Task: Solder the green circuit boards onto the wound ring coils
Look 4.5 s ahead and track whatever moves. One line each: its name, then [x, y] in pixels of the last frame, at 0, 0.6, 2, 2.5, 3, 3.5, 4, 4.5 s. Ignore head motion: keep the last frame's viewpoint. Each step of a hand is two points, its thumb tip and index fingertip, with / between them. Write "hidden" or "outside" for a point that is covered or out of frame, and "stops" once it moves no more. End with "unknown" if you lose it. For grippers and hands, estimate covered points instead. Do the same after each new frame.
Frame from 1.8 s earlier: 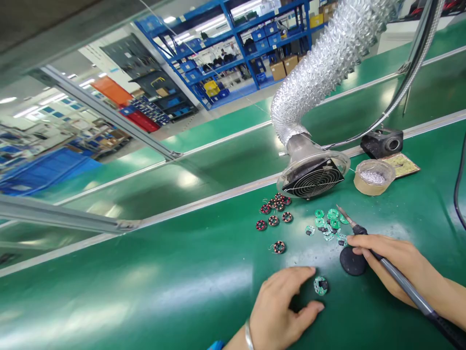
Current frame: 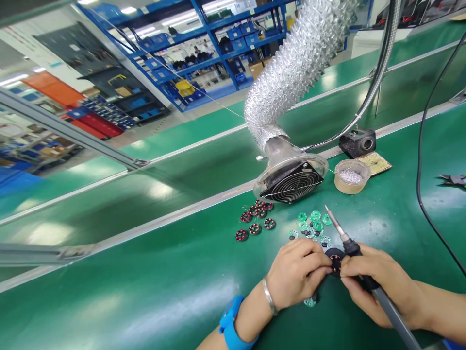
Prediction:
soldering iron: [370, 284] [378, 268] [369, 275] [368, 284] [381, 227] [396, 261] [373, 274] [382, 257]
green circuit board: hidden hidden [322, 244] [358, 273] [401, 309] [342, 257] hidden hidden
left hand: [328, 269]/[332, 265] [319, 266]/[324, 267] [319, 250]/[312, 251] [333, 256]/[324, 253] [402, 344]/[408, 323] [348, 259]/[337, 259] [337, 250]/[323, 241] [335, 285]/[347, 271]
right hand: [351, 277]/[342, 279] [355, 269]/[348, 264] [336, 260]/[337, 253] [348, 265]/[330, 252] [358, 215]/[351, 212] [363, 248]/[355, 236] [348, 260]/[336, 257] [353, 254]/[341, 242]

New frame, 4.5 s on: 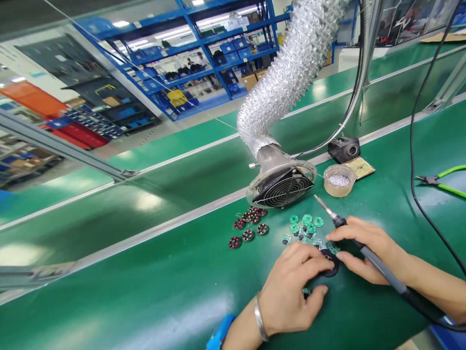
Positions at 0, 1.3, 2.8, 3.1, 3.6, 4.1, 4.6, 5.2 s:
soldering iron: [366, 253] [363, 277] [376, 274] [372, 311] [365, 309] [355, 287] [348, 271] [352, 283]
left hand: [325, 284]/[336, 270] [321, 270]/[323, 274] [315, 270]/[320, 276] [316, 270]/[320, 275] [317, 271]/[321, 274] [317, 271]/[321, 275] [322, 273]/[325, 274] [319, 273]/[320, 277]
right hand: [341, 252]/[329, 242] [337, 266]/[322, 268] [359, 270]/[337, 252] [357, 301]/[340, 300] [351, 299]/[336, 300] unknown

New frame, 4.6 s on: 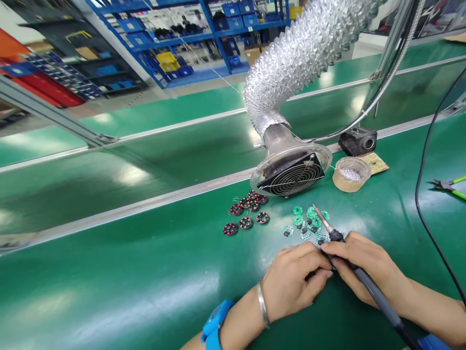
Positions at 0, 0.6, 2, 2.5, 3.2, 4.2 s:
soldering iron: [360, 273] [365, 288] [399, 292] [364, 275] [366, 277] [372, 289]
left hand: [327, 272]/[331, 273] [323, 270]/[323, 275] [322, 269]/[324, 276] [325, 279]/[323, 266] [323, 267]/[324, 252] [322, 265]/[322, 272]
right hand: [338, 259]/[323, 250] [345, 271]/[326, 268] [385, 286]/[368, 286] [344, 263]/[325, 261] [341, 264]/[328, 257] [345, 272]/[326, 267]

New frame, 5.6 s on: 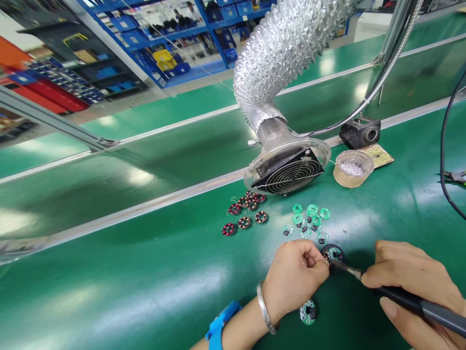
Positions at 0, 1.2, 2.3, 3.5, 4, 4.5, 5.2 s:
soldering iron: [404, 298] [409, 296] [410, 302] [375, 269] [367, 274] [372, 268] [369, 267]
ring coil with green board attached: [308, 312] [308, 312] [308, 312] [308, 312] [308, 312] [308, 312] [312, 322]
wound ring coil: [333, 259] [333, 259] [333, 259] [336, 261] [333, 265] [320, 260] [314, 316]
green circuit board: [333, 257] [333, 257] [333, 257] [336, 259] [334, 264] [320, 258] [313, 318]
left hand: [321, 268]/[323, 274] [319, 264]/[323, 274] [319, 264]/[321, 274] [328, 265]/[333, 263] [325, 269]/[333, 264] [321, 271]/[313, 269] [333, 336]/[314, 300]
right hand: [387, 289]/[370, 295] [386, 285]/[370, 290] [389, 290]/[371, 297] [346, 263]/[333, 254] [340, 262]/[326, 256] [350, 252]/[332, 249] [345, 251]/[332, 252]

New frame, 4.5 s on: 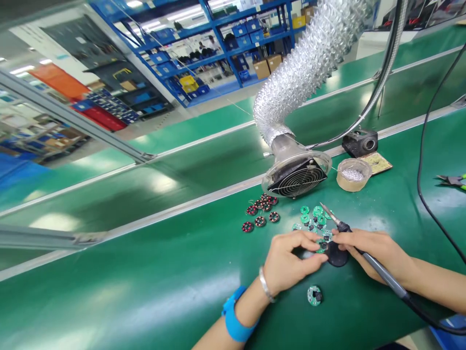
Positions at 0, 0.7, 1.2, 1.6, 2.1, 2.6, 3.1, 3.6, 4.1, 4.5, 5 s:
soldering iron: [368, 258] [365, 256] [348, 238] [353, 241] [359, 245] [365, 246] [369, 249] [369, 250] [365, 266] [361, 254] [371, 245]
ring coil with green board attached: [315, 296] [317, 304] [222, 161] [211, 180] stops
wound ring coil: [323, 249] [319, 300] [227, 162] [224, 169] stops
green circuit board: [323, 247] [318, 301] [227, 161] [224, 168] stops
bunch of wound ring coils: [261, 211] [261, 211] [261, 211] [261, 211] [268, 237] [275, 229] [263, 243] stops
wound ring coil: hidden hidden hidden hidden hidden [293, 250] [308, 254] [334, 253] [333, 250] [336, 251] [338, 251]
left hand: [324, 261]/[317, 259] [336, 320]/[320, 290] [242, 168]/[239, 162] [260, 187]/[262, 179] [277, 247]/[281, 225] [294, 263]/[291, 244] [311, 263]/[312, 249] [335, 261]/[338, 248] [325, 261]/[334, 269] [330, 254]/[333, 252] [320, 235]/[328, 232]

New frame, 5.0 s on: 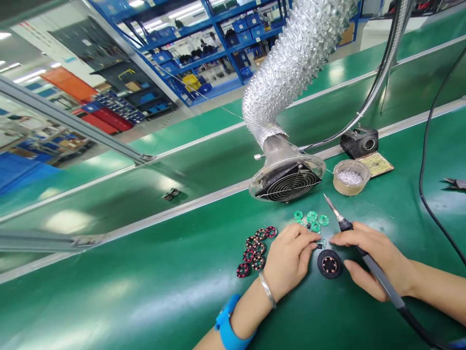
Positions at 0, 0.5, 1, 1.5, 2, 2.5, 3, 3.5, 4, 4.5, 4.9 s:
soldering iron: [368, 260] [375, 272] [370, 255] [360, 278] [353, 278] [364, 292] [383, 287] [387, 306] [386, 314] [387, 317] [376, 284]
green circuit board: [322, 244] [325, 239] [335, 250] [328, 267] stops
left hand: [314, 243]/[322, 240] [321, 238]/[318, 242] [324, 276]/[329, 262] [309, 264]/[314, 264] [319, 268]/[323, 271] [320, 269]/[321, 272] [317, 269]/[321, 275] stops
right hand: [348, 261]/[335, 248] [343, 255]/[334, 249] [344, 255]/[331, 246] [340, 269]/[323, 267] [339, 269]/[314, 262] [343, 275]/[323, 273] [357, 275]/[334, 264] [376, 297]/[358, 293] [371, 303]/[350, 299] [371, 302]/[352, 303] [351, 273]/[331, 259]

